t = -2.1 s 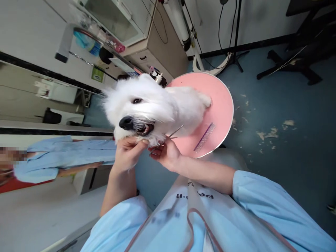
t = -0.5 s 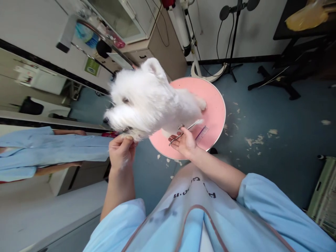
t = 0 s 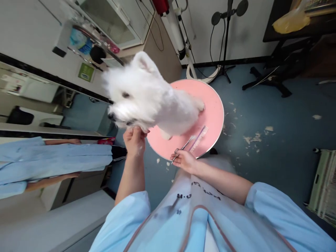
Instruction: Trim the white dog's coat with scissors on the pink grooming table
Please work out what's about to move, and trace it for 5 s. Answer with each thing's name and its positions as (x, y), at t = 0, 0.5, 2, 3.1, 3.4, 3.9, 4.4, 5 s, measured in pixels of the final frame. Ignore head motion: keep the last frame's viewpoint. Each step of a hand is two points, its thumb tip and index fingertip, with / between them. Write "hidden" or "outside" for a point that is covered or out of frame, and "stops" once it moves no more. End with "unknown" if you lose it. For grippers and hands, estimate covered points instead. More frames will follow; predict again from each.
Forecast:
metal grooming scissors: (182, 148) (158, 142) (171, 132) (186, 131) (188, 130) (185, 126) (192, 134) (180, 142)
fluffy white dog: (153, 100) (149, 106) (153, 105) (155, 104) (156, 106) (153, 104) (155, 105) (152, 107)
left hand: (143, 124)/(143, 132) (138, 122)/(141, 130) (141, 139)/(144, 147) (144, 138)/(147, 145) (144, 136)/(148, 144) (142, 136)/(146, 143) (142, 134)/(144, 142) (140, 130)/(143, 137)
right hand: (173, 153)/(175, 153) (148, 137)/(151, 139) (164, 137)/(166, 135) (178, 130)/(180, 130) (181, 128)/(182, 128) (184, 128)/(185, 129) (186, 131)/(187, 133) (175, 139)/(176, 138)

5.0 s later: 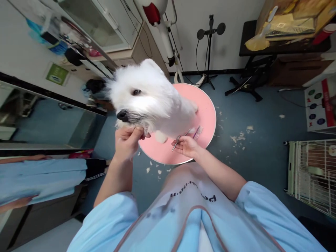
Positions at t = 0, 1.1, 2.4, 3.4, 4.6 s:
metal grooming scissors: (180, 139) (160, 135) (158, 135) (175, 128) (185, 123)
left hand: (143, 126)/(144, 135) (140, 118)/(135, 128) (140, 124)/(139, 133) (141, 129)/(140, 138) (143, 132)/(144, 140)
right hand: (175, 137)/(176, 136) (151, 133)/(151, 135) (144, 136)/(145, 138) (168, 130)/(170, 129) (183, 125)/(184, 126)

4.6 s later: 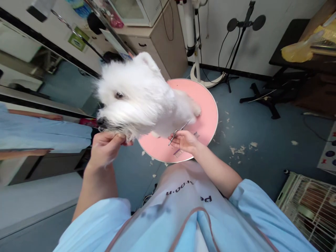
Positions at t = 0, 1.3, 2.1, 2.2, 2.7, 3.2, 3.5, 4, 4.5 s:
metal grooming scissors: (178, 131) (186, 132) (188, 144) (192, 146) (206, 123) (199, 114) (192, 114) (199, 146) (199, 135)
purple metal comb: (186, 145) (186, 145) (186, 145) (186, 145) (202, 121) (195, 113) (173, 116) (189, 151) (186, 145)
fluffy white dog: (148, 100) (141, 103) (139, 102) (139, 102) (144, 104) (144, 106) (144, 109) (148, 112) (146, 111)
left hand: (126, 136)/(126, 143) (130, 135)/(132, 144) (131, 122)/(138, 132) (132, 119)/(139, 129) (131, 113)/(138, 120) (130, 114)/(139, 121) (135, 111)/(143, 120) (138, 113)/(145, 121) (139, 118)/(146, 127)
right hand: (175, 133)/(176, 134) (181, 133)/(182, 131) (192, 140)/(188, 137) (194, 139)/(191, 136) (198, 119)/(198, 120) (199, 110)/(197, 112) (196, 119)/(193, 119) (198, 139)/(200, 139) (197, 143)/(197, 140)

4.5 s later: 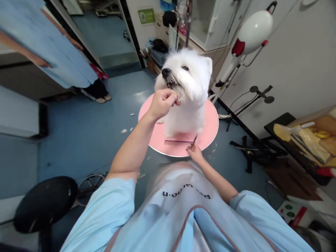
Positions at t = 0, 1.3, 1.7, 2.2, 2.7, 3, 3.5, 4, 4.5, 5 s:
metal grooming scissors: (193, 143) (194, 126) (191, 123) (193, 125) (199, 125) (196, 130) (188, 122) (191, 118) (196, 117) (195, 135)
fluffy white dog: (186, 92) (188, 92) (188, 93) (186, 93) (189, 89) (189, 89) (192, 88) (188, 85) (187, 91) (178, 90)
left hand: (179, 93)/(177, 103) (173, 90)/(170, 100) (177, 89)/(173, 101) (180, 95)/(177, 105) (170, 98)/(171, 104) (176, 101)/(176, 108) (180, 103)/(179, 111) (179, 104)/(179, 110) (183, 99)/(182, 108) (161, 95)/(162, 102)
right hand: (188, 148)/(188, 146) (192, 133)/(194, 131) (194, 132)/(194, 130) (193, 131)/(195, 129) (198, 132)/(199, 128) (187, 136)/(190, 133) (180, 126)/(182, 124) (182, 125)/(186, 124) (188, 123)/(190, 121) (194, 143)/(194, 140)

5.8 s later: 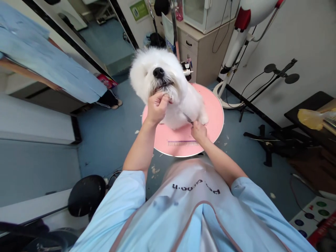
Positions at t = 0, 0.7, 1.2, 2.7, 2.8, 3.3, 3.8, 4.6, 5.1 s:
metal grooming scissors: (189, 120) (196, 119) (192, 128) (194, 116) (190, 113) (192, 121) (174, 126) (175, 117) (171, 123)
fluffy white dog: (169, 90) (177, 89) (182, 86) (181, 89) (181, 88) (179, 90) (181, 92) (184, 91) (184, 92)
left hand: (169, 93)/(168, 102) (180, 94)/(176, 104) (172, 94)/(167, 91) (170, 86)/(163, 82) (171, 86)/(163, 81) (170, 84)/(164, 80) (176, 85)/(174, 81) stops
right hand: (192, 126)/(192, 124) (196, 125)/(197, 121) (190, 137)/(191, 133) (194, 123)/(195, 118) (196, 122)/(195, 117) (188, 131)/(190, 125) (169, 128)/(173, 124) (166, 126)/(170, 122) (165, 128)/(167, 125)

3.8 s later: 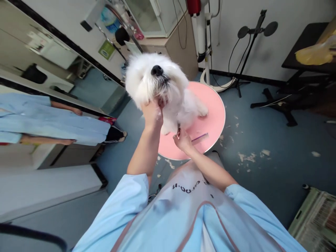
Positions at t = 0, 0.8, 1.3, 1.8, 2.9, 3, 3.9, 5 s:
metal grooming scissors: (178, 129) (174, 120) (174, 127) (174, 126) (181, 122) (184, 128) (193, 114) (179, 123)
left hand: (158, 87)/(155, 86) (156, 87)/(154, 87) (157, 86)/(153, 87) (157, 86)/(154, 89) (155, 88)/(153, 88) (155, 90)/(153, 89) (150, 86)/(149, 87) (149, 86)/(150, 89)
right hand: (174, 133)/(176, 127) (170, 132)/(172, 127) (170, 134)/(171, 131) (169, 134)/(173, 130) (179, 133)/(180, 128) (179, 133)/(180, 128) (195, 120)/(191, 113) (175, 132)/(178, 127)

